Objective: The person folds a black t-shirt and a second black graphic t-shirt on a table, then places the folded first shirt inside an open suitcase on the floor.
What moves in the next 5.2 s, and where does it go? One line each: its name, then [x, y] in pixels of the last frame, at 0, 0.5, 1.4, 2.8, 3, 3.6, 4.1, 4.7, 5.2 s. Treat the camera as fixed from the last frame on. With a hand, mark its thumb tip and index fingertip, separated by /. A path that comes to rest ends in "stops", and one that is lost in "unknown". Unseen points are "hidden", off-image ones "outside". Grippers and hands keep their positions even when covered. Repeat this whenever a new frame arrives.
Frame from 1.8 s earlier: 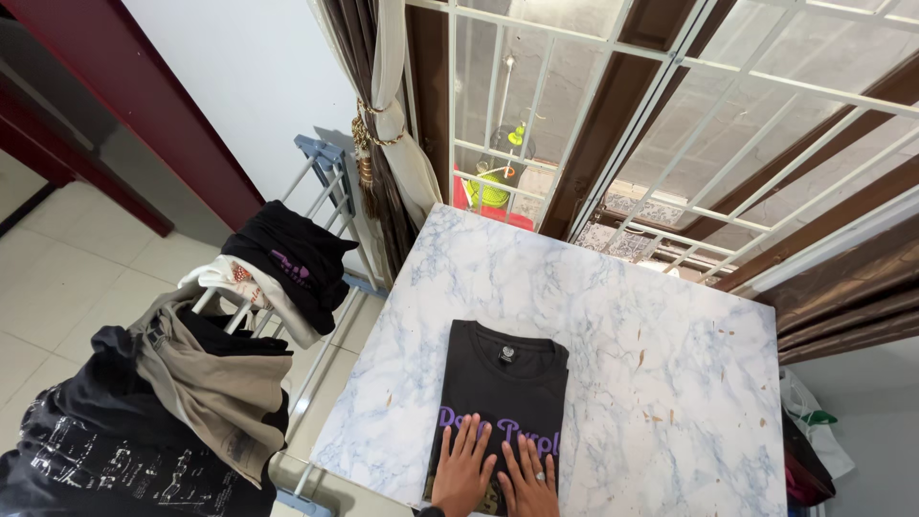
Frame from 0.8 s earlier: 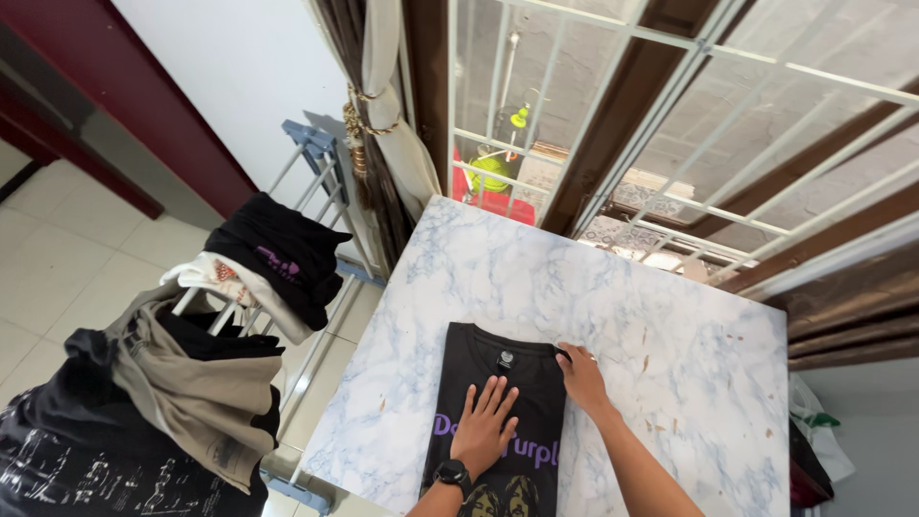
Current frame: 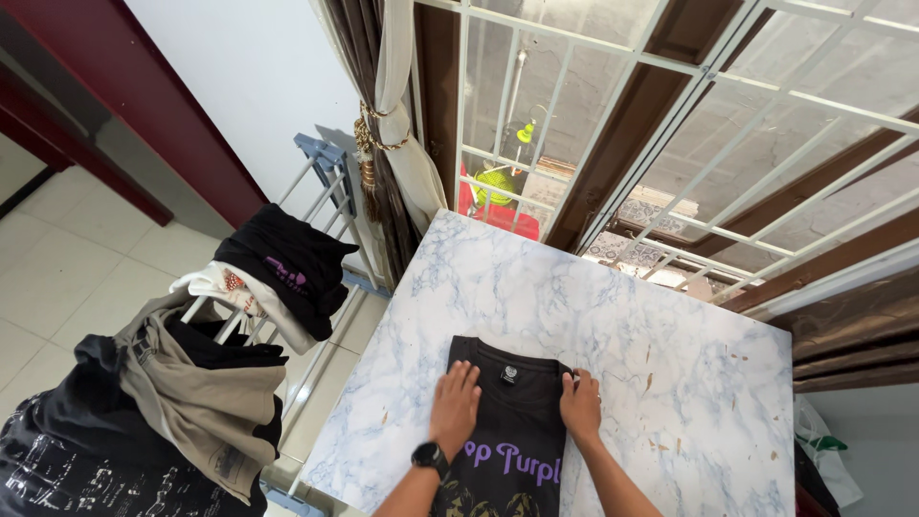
left hand: [477, 389]/[474, 368] [462, 378]/[441, 364] [454, 390]/[443, 389] [463, 365]/[454, 366] [457, 365]/[452, 367] [472, 351]/[455, 347] [464, 345]/[459, 347] [464, 388]/[442, 372] [459, 396]/[442, 377]

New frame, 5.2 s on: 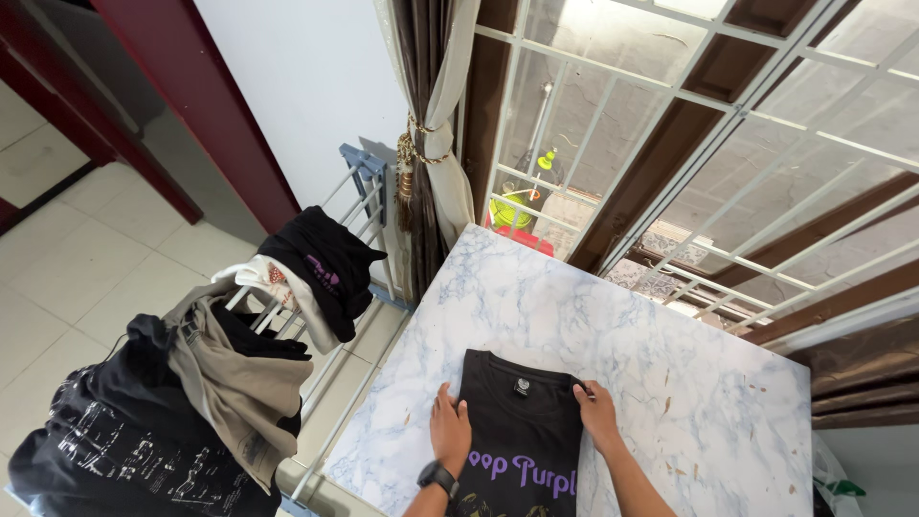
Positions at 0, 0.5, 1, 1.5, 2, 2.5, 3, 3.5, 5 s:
left hand: [463, 403]/[446, 384] [583, 499]/[585, 456] [588, 493]/[585, 460] [588, 497]/[588, 461] [517, 468]/[508, 433] [460, 438]/[451, 432] [451, 436]/[440, 423] [456, 480]/[442, 455] [486, 420]/[497, 394]
right hand: [574, 381]/[574, 382] [577, 388]/[568, 385] [582, 368]/[579, 369] [581, 367]/[579, 371] [557, 432]/[573, 412] [522, 451]/[528, 434] [482, 404]/[485, 388] [487, 492]/[490, 469] [553, 423]/[556, 422]

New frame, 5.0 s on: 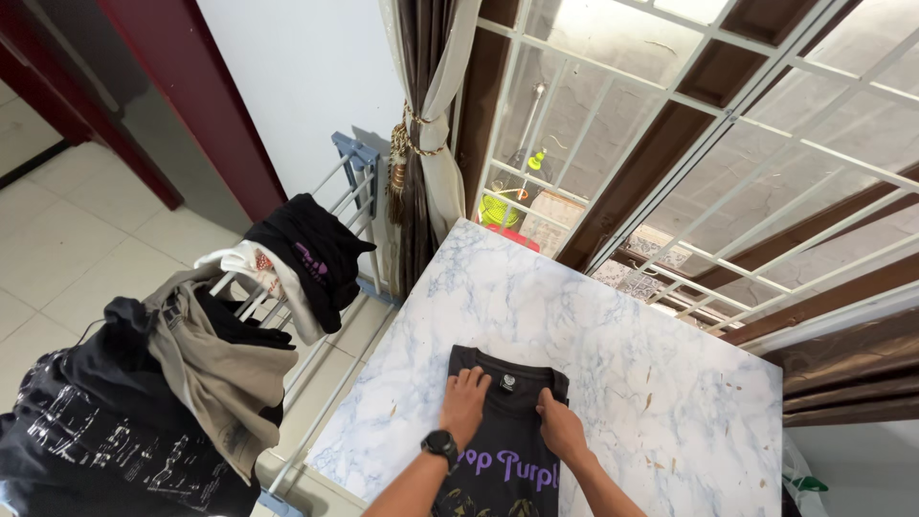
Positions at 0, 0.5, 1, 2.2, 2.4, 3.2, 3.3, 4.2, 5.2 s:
black Deep Purple t-shirt: [503, 445] [505, 445] [508, 441] [500, 436] [501, 436] [494, 429] [492, 429] [497, 440] [497, 440]
left hand: [476, 402]/[487, 377] [484, 414]/[495, 391] [494, 397]/[490, 391] [449, 394]/[436, 377] [452, 405]/[428, 390] [434, 469]/[415, 442] [435, 477]/[412, 450] [504, 432]/[492, 400] [496, 425]/[483, 394]
right hand: [540, 405]/[544, 404] [540, 408]/[543, 404] [534, 398]/[535, 395] [485, 457]/[490, 431] [478, 482]/[484, 451] [548, 441]/[550, 444] [541, 448]/[548, 448] [518, 423]/[539, 398] [532, 391]/[544, 363]

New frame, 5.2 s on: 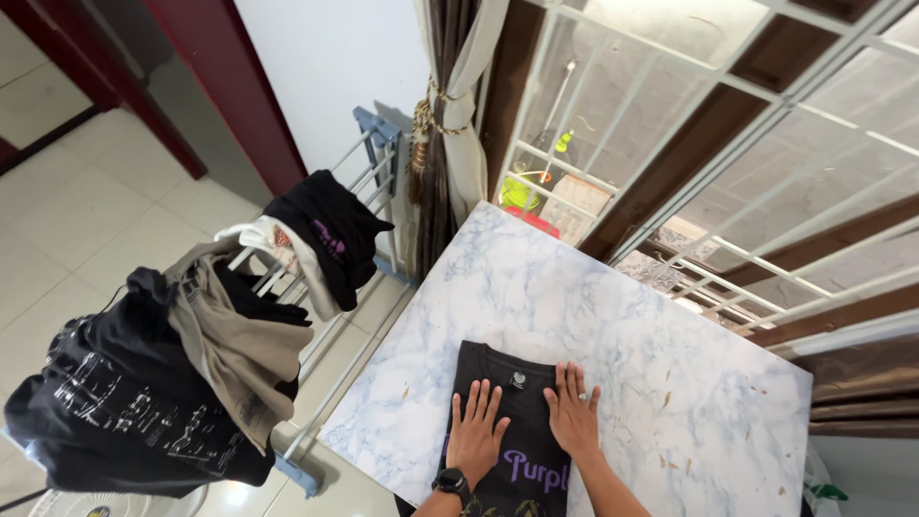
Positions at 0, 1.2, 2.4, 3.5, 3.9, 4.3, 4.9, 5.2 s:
black Deep Purple t-shirt: [507, 444] [507, 444] [503, 432] [504, 416] [509, 420] [505, 414] stops
left hand: [507, 420]/[496, 389] [508, 443]/[501, 409] [471, 412]/[457, 403] [459, 452]/[438, 436] [465, 439]/[451, 416] [479, 435]/[470, 410] [470, 374]/[460, 366] [474, 368]/[462, 351]
right hand: [546, 389]/[561, 360] [518, 442]/[540, 416] [538, 425]/[540, 422] [535, 463]/[563, 442] [548, 445]/[575, 434] [448, 387]/[478, 358] [553, 379]/[567, 383] [544, 381]/[545, 385]

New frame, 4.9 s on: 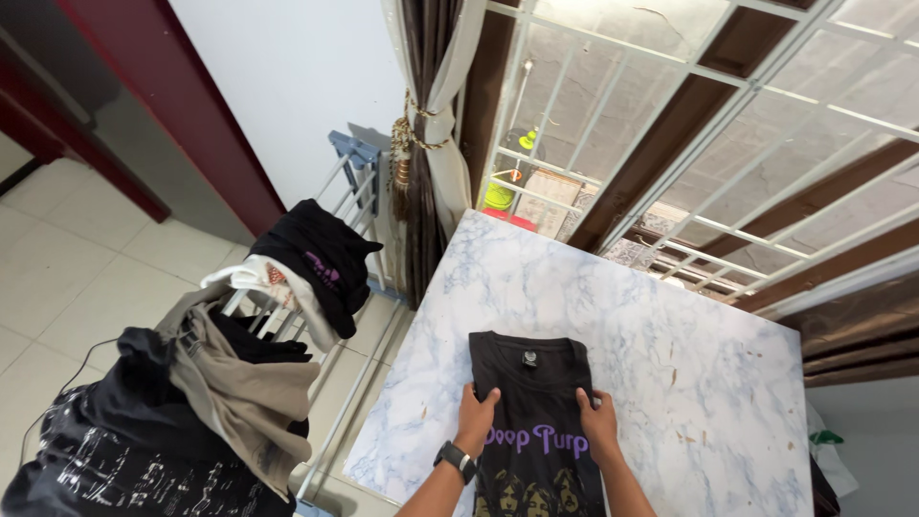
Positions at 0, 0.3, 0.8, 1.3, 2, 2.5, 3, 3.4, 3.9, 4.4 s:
left hand: [496, 389]/[484, 382] [499, 384]/[485, 367] [490, 414]/[475, 399] [488, 420]/[476, 409] [489, 418]/[478, 407] [489, 418]/[478, 407] [484, 416]/[470, 406] [473, 438]/[456, 421] [510, 409]/[494, 379] [512, 407]/[497, 379]
right hand: [578, 384]/[591, 387] [569, 388]/[570, 391] [581, 418]/[585, 416] [580, 438]/[584, 428] [581, 438]/[584, 430] [580, 438]/[584, 429] [577, 439]/[586, 427] [581, 463]/[591, 446] [588, 379]/[594, 372] [586, 360]/[586, 356]

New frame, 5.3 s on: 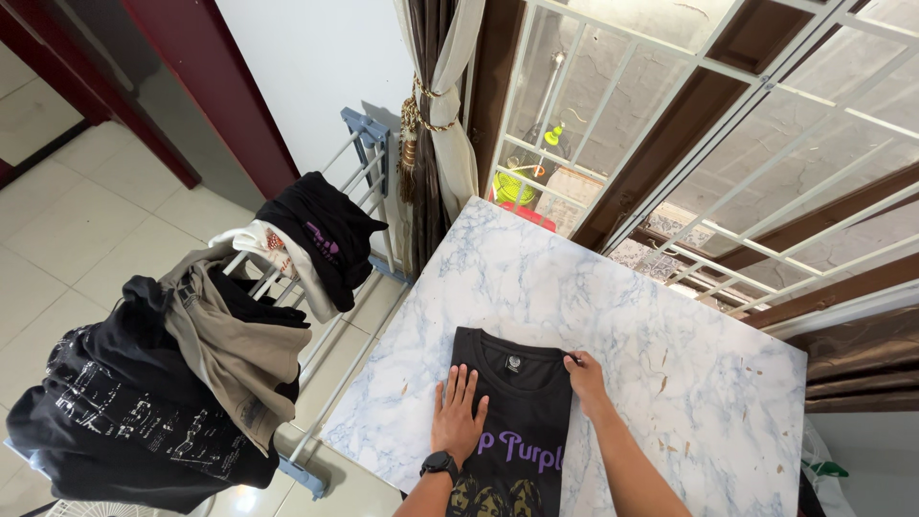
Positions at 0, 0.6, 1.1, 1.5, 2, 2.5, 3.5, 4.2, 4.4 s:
left hand: [485, 398]/[472, 369] [477, 381]/[463, 356] [477, 363]/[463, 337] [474, 360]/[463, 334] [459, 392]/[453, 364] [440, 438]/[434, 408] [448, 392]/[434, 365] [438, 457]/[427, 458] [441, 478]/[431, 470]
right hand: [563, 352]/[561, 351] [531, 401]/[552, 378] [533, 376]/[552, 352] [529, 370]/[545, 344] [550, 413]/[569, 390] [553, 447]/[567, 424] [550, 439]/[560, 415] [540, 477]/[550, 468] [537, 498]/[550, 473]

